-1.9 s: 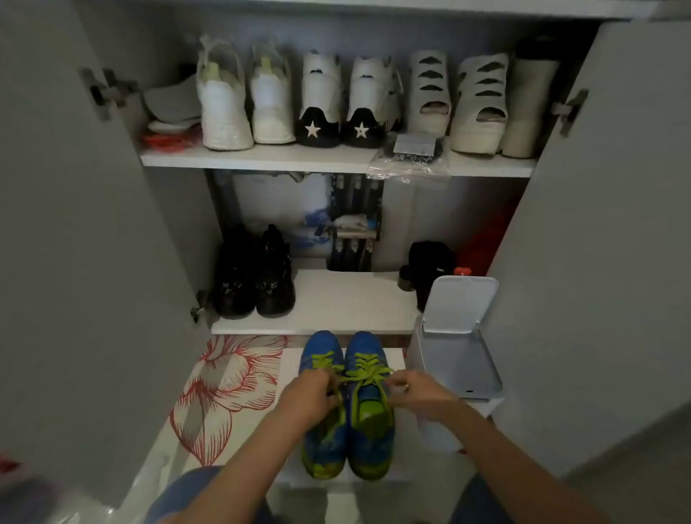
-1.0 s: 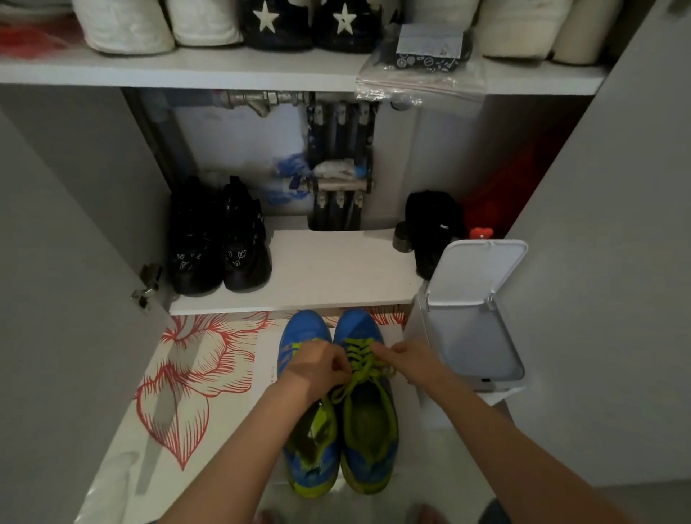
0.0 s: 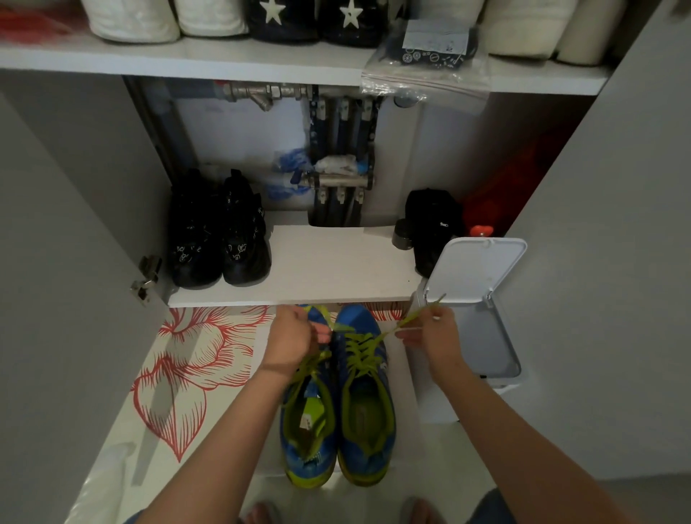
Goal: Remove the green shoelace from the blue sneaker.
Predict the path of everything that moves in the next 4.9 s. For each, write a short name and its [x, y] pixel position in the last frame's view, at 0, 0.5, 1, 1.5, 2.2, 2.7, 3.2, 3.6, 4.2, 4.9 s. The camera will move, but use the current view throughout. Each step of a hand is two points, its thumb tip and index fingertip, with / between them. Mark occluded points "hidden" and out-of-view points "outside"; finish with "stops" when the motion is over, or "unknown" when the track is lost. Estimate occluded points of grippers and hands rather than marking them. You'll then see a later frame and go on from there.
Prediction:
left hand: [304, 316]/[313, 319] [338, 356]/[347, 349] [354, 356]/[352, 336] [364, 377]/[350, 338] [361, 375]/[351, 343] [360, 356]/[358, 343] [335, 344]/[306, 302] [364, 381]/[347, 368] [350, 376]/[342, 379] [346, 373]/[341, 385]
right hand: [423, 311]/[418, 311] [374, 362]/[370, 348] [366, 360]/[372, 359] [370, 361]/[363, 353] [394, 320]/[394, 312] [398, 306]/[400, 288] [398, 328]/[390, 320] [364, 382]/[361, 365] [355, 371]/[358, 366] [376, 328]/[375, 331]

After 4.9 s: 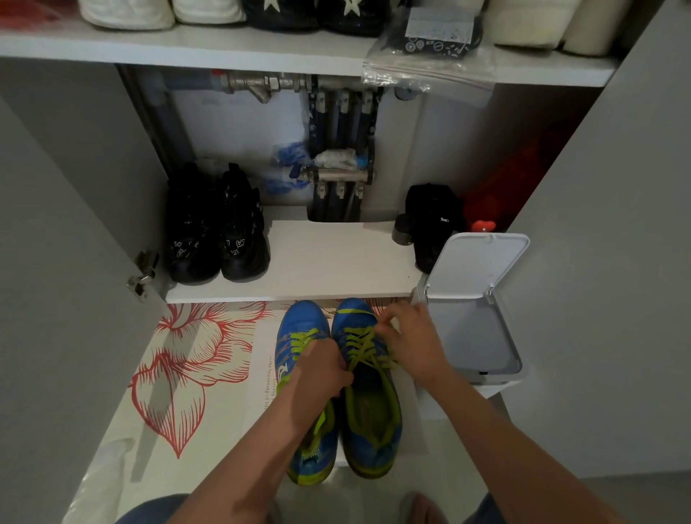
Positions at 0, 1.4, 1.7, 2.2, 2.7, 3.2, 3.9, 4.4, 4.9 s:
left hand: [346, 370]/[341, 381] [327, 319]/[337, 325] [373, 355]/[376, 339] [325, 316]/[333, 316] [306, 319]/[298, 304] [348, 365]/[336, 365] [344, 366]/[337, 370] stops
right hand: [376, 325]/[375, 327] [383, 382]/[390, 382] [381, 382]/[386, 376] [382, 380]/[390, 378] [369, 364]/[380, 364] [370, 339]/[371, 341] [403, 304]/[402, 301] [396, 308]/[394, 305] [353, 355]/[354, 338]

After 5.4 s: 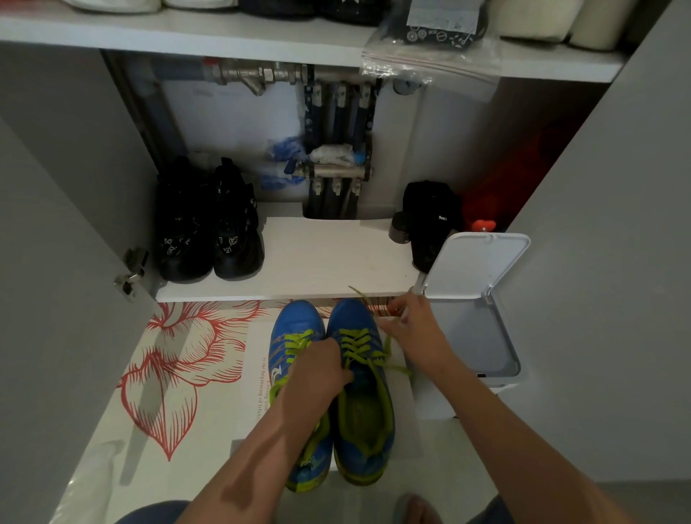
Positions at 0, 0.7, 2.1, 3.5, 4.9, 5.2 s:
left hand: [350, 366]/[339, 369] [341, 333]/[337, 325] [314, 316]/[326, 317] [338, 351]/[329, 344] [343, 360]/[337, 363] [346, 361]/[338, 363]
right hand: [381, 316]/[389, 309] [372, 376]/[382, 372] [375, 374]/[384, 371] [346, 357]/[351, 344] [394, 314]/[394, 314] [358, 351]/[352, 335]

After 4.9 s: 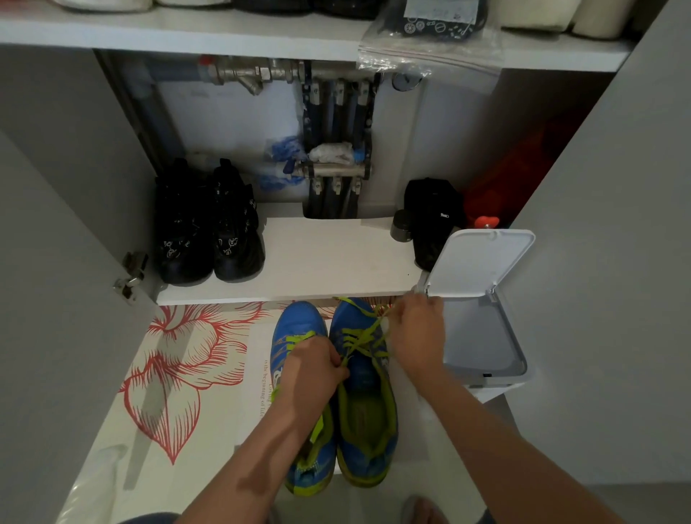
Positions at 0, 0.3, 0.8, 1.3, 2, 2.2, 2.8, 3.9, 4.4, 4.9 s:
green shoelace: [362, 340] [352, 343] [368, 337] [352, 344] [369, 344] [369, 342] [376, 343] [373, 343] [374, 342] [363, 339]
left hand: [346, 361]/[339, 364] [348, 362]/[340, 365] [350, 357]/[345, 366] [345, 365]/[338, 373] [358, 339]/[361, 325] [359, 345]/[360, 333] [369, 336]/[364, 322] [366, 346]/[362, 345] [371, 341]/[364, 336] [322, 326]/[322, 319]
right hand: [397, 314]/[397, 313] [361, 352]/[354, 335] [400, 310]/[397, 313] [350, 362]/[356, 340] [385, 328]/[389, 338] [366, 365]/[379, 370] [377, 369]/[384, 370] stops

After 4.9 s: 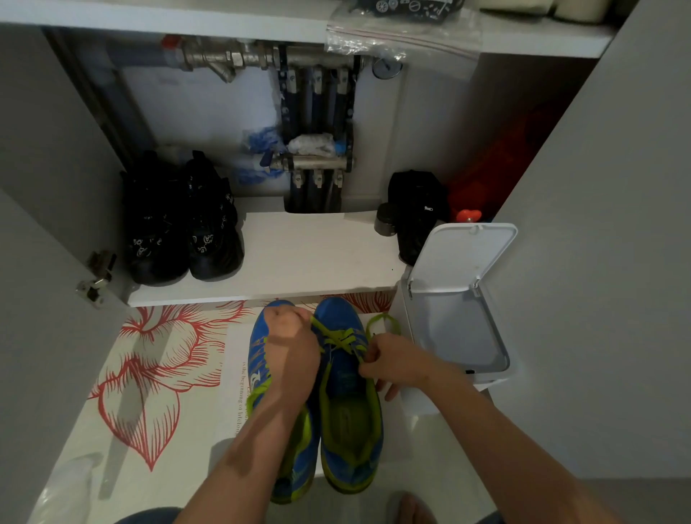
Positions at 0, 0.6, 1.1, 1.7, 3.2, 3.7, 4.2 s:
green shoelace: [343, 339] [334, 341] [337, 340] [342, 339] [351, 341] [360, 340] [346, 335]
left hand: [301, 327]/[301, 319] [336, 348]/[318, 350] [321, 353]/[313, 365] [318, 358]/[310, 364] [325, 350]/[317, 353] [339, 341]/[345, 324] [316, 320]/[324, 323]
right hand: [355, 369]/[365, 369] [337, 351]/[335, 338] [357, 329]/[353, 316] [379, 307]/[380, 291] [400, 283]/[401, 287] [352, 384]/[361, 375] [364, 379]/[368, 372]

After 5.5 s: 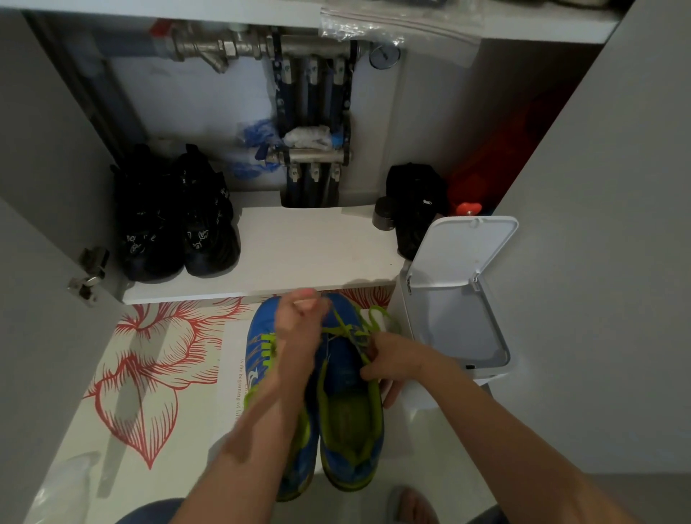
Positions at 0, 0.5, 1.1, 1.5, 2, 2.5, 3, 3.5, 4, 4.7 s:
green shoelace: [344, 330] [351, 338] [354, 334] [341, 329] [341, 342] [328, 346] [327, 345] [334, 343] [349, 341] [335, 343]
blue sneaker with green lining: [349, 391] [348, 391] [350, 391] [349, 389] [351, 404] stops
left hand: [322, 301]/[313, 288] [348, 346]/[342, 332] [339, 313]/[325, 309] [314, 301]/[324, 311] [313, 320]/[300, 305] [325, 358]/[312, 358] stops
right hand: [359, 378]/[360, 370] [356, 378]/[359, 365] [355, 378]/[357, 363] [355, 377]/[357, 363] [356, 393]/[368, 383] [339, 341]/[339, 339] [332, 346]/[332, 335] [332, 334]/[334, 322] [373, 301]/[363, 282] [344, 334]/[333, 310]

